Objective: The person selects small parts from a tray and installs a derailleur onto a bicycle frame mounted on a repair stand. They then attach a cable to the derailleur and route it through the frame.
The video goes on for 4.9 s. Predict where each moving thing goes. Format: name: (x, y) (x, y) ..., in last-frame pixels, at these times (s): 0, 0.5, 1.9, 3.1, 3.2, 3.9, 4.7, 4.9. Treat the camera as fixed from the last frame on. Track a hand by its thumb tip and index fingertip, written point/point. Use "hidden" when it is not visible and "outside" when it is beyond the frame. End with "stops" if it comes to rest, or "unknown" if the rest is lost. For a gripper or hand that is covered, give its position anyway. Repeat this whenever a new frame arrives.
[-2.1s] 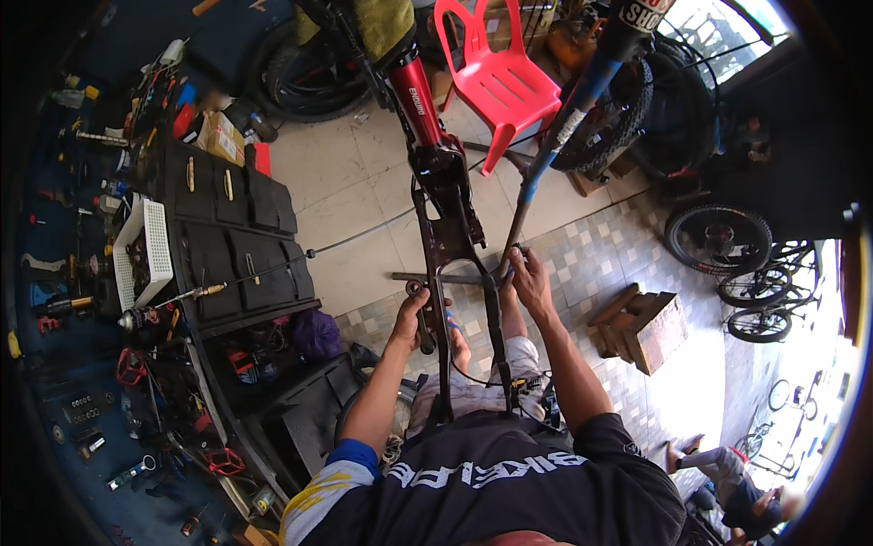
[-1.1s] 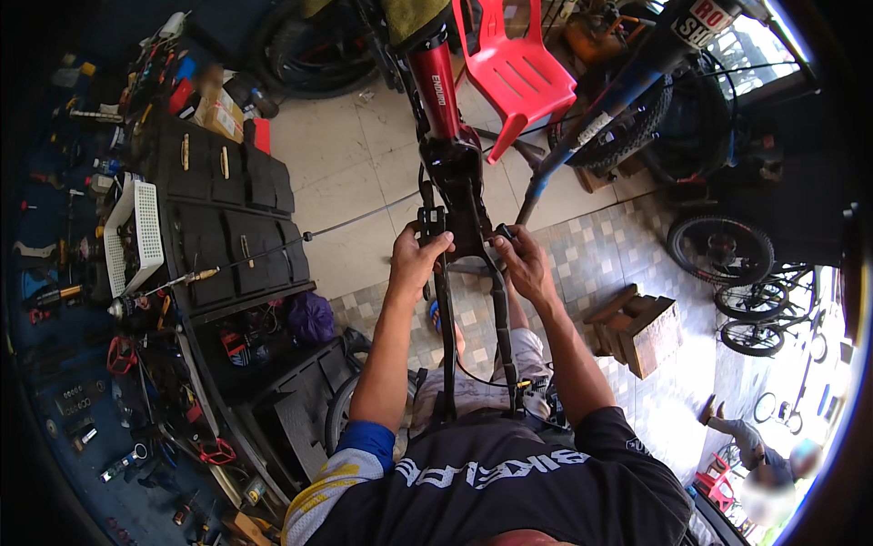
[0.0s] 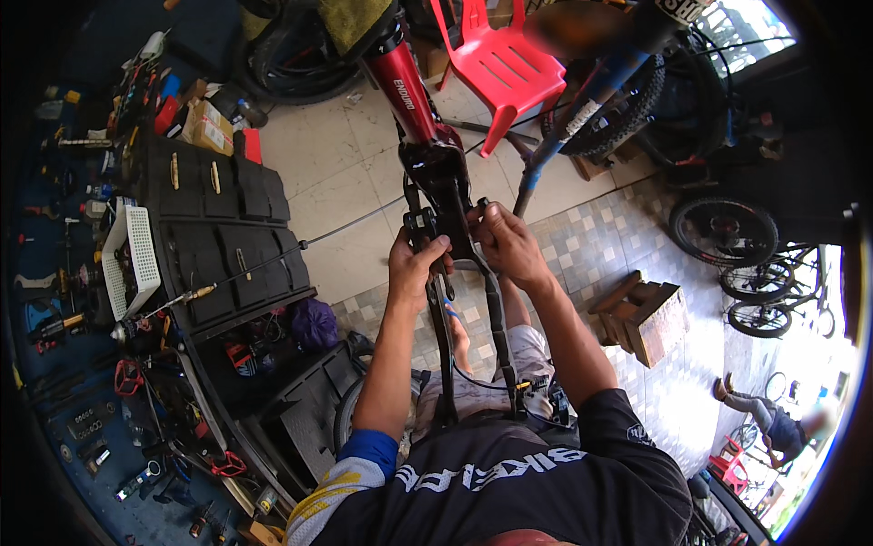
black suspension linkage: (421, 232) (426, 239) (421, 188) (423, 183) (422, 183) (430, 189) stops
left hand: (446, 238)/(432, 231) (468, 247)/(438, 232) (445, 192)/(424, 186) (438, 192)/(419, 187) (439, 192)/(419, 187) (443, 203)/(434, 182) stops
right hand: (488, 211)/(471, 218) (495, 209)/(463, 216) (459, 189)/(472, 180) (460, 193)/(468, 184) stops

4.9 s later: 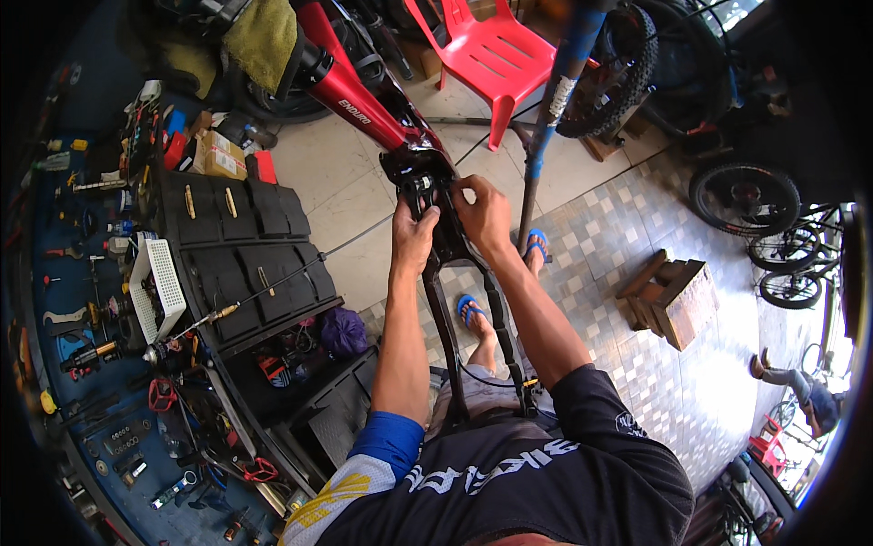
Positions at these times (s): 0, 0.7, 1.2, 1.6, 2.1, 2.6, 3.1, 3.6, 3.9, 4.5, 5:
black suspension linkage: (421, 195) (418, 197) (416, 195) (413, 218) (419, 218) (425, 219) (428, 217) (427, 211) (426, 210) (429, 207) (407, 228)
left hand: (436, 209)/(427, 185) (435, 213)/(418, 181) (432, 210)/(419, 179) (427, 228)/(422, 226) (434, 224)/(429, 227) (439, 225)/(415, 224) (430, 225)/(416, 222) (432, 225)/(419, 221) (437, 226)/(418, 218) (460, 213)/(432, 213) (411, 248)/(410, 234)
right hand: (456, 191)/(461, 187) (458, 201)/(459, 182) (457, 203)/(455, 184) (458, 209)/(465, 188) (442, 213)/(457, 180) (446, 218)/(456, 184) (441, 223)/(449, 187) (442, 226)/(450, 188) (442, 226)/(449, 188) (450, 213)/(451, 180) (447, 223)/(452, 184)

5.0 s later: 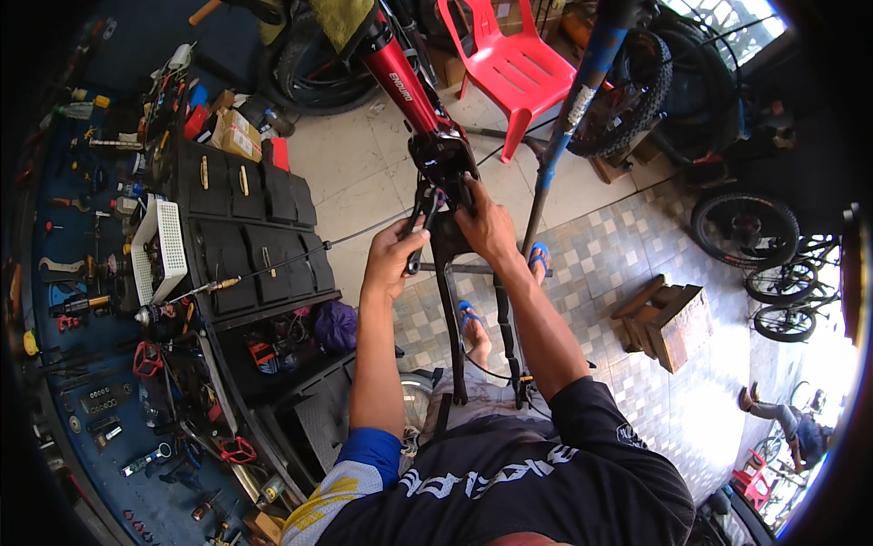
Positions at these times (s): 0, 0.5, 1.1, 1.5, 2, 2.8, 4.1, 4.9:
black suspension linkage: (423, 213) (415, 211) (432, 209) (433, 208) (436, 209) (431, 205) stops
left hand: (426, 232)/(424, 220) (428, 235)/(420, 214) (447, 234)/(424, 207) (445, 234)/(427, 215) (457, 236)/(431, 216) (443, 225)/(422, 201) (442, 208)/(426, 195) (441, 214)/(424, 198)
right hand: (461, 213)/(469, 178) (450, 226)/(457, 185) (453, 223)/(459, 183) (454, 223)/(459, 182) (454, 222)/(461, 182) (453, 227)/(461, 184) (453, 227)/(460, 178) (452, 177)/(444, 185)

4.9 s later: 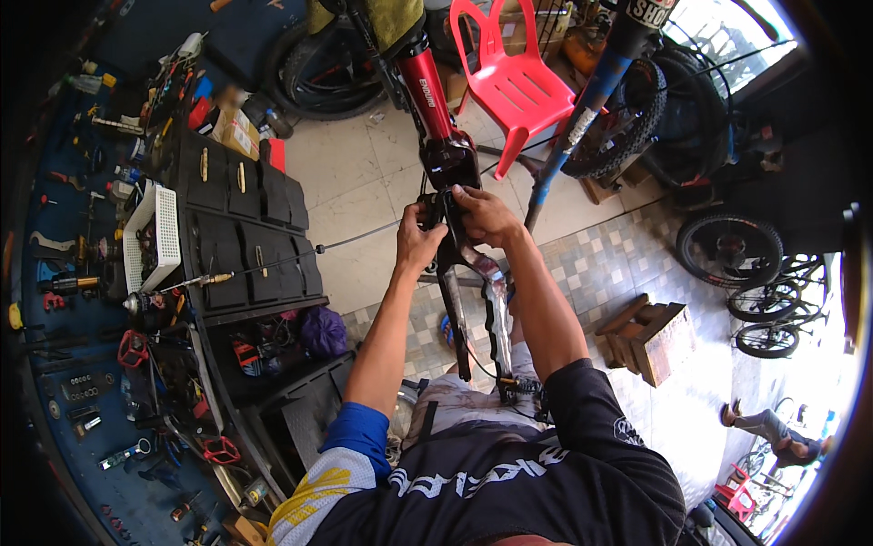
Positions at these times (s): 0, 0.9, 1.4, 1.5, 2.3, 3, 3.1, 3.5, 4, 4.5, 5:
black suspension linkage: (431, 210) (437, 200) (435, 202) (433, 202) (437, 203) (448, 208) (446, 210) (458, 216) hidden hidden hidden
left hand: (442, 223)/(426, 207) (455, 199)/(432, 204) (453, 201)/(431, 204) (452, 200)/(430, 203) (449, 203)/(430, 205) (455, 288)/(450, 285) (461, 292)/(450, 286) (470, 295)/(459, 285) (462, 299)/(455, 287) stops
right hand: (456, 187)/(446, 195) (460, 188)/(451, 186) (455, 191)/(462, 193) (453, 192)/(460, 194) (459, 195)/(463, 188) (454, 205)/(466, 182) (452, 214)/(471, 183) (515, 233)/(515, 221) (460, 214)/(464, 204) (453, 206)/(455, 194) (455, 218)/(457, 207)

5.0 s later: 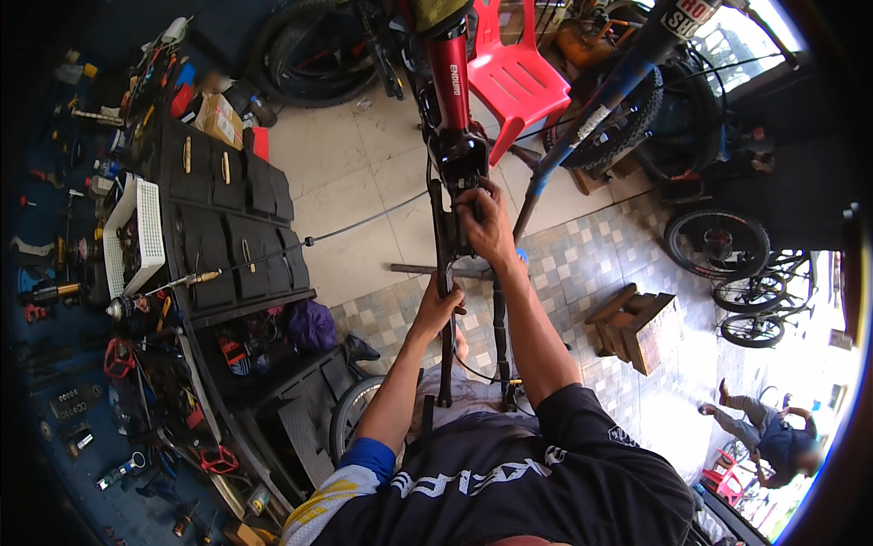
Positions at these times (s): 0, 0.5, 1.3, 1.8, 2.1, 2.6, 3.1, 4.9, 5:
small black pivot bolt: hidden (447, 207) (430, 191) (427, 188) (423, 188) (423, 188) hidden hidden hidden
left hand: (463, 290)/(455, 279) (449, 216)/(439, 205) (435, 188)/(426, 188) (432, 190)/(419, 191) (430, 187)/(414, 186) (431, 187)/(416, 185) (437, 188)/(419, 185) (445, 192)/(436, 185) (451, 207)/(439, 205)
right hand: (461, 210)/(463, 198) (456, 208)/(456, 196) (458, 206)/(457, 190) (458, 205)/(457, 190) (458, 205)/(457, 191) (457, 205)/(455, 191) (489, 304)/(517, 262) (545, 341)/(549, 291) (544, 337)/(552, 286)

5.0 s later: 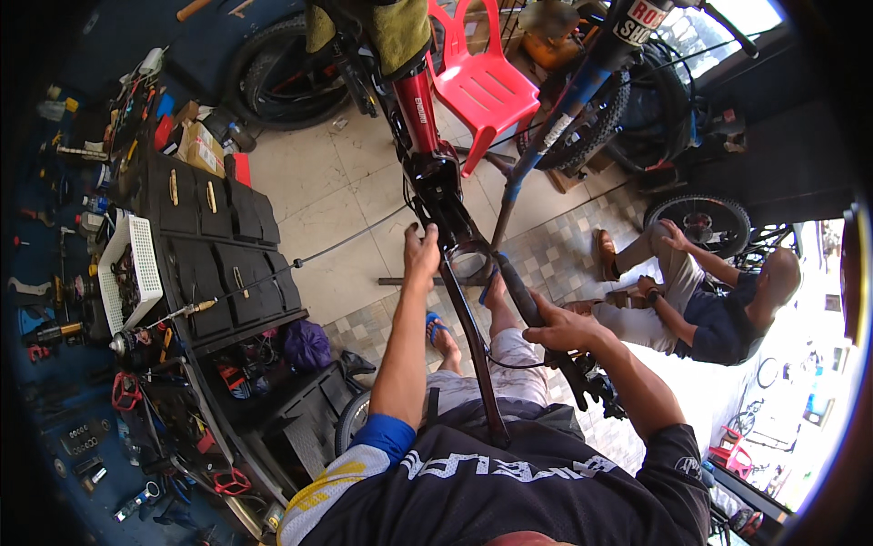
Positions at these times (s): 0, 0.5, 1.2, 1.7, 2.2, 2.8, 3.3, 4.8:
red and black bicycle frame with swingarm: (445, 207) (442, 209) (443, 215) (449, 226) (472, 240) (476, 234) (468, 239) (441, 215)
left hand: (429, 222)/(417, 220) (435, 223)/(436, 232) (468, 347)/(493, 362) (474, 350)/(485, 353) (466, 348)/(478, 350) (462, 349)/(472, 351) (466, 350)/(476, 352) (425, 199)/(413, 189)
right hand: (526, 335)/(530, 288) (522, 328)/(531, 284) (510, 316)/(523, 305) (529, 366)/(551, 317) (521, 432)/(534, 406) (526, 428)/(537, 398) (474, 421)/(490, 365) (485, 398)/(473, 373)

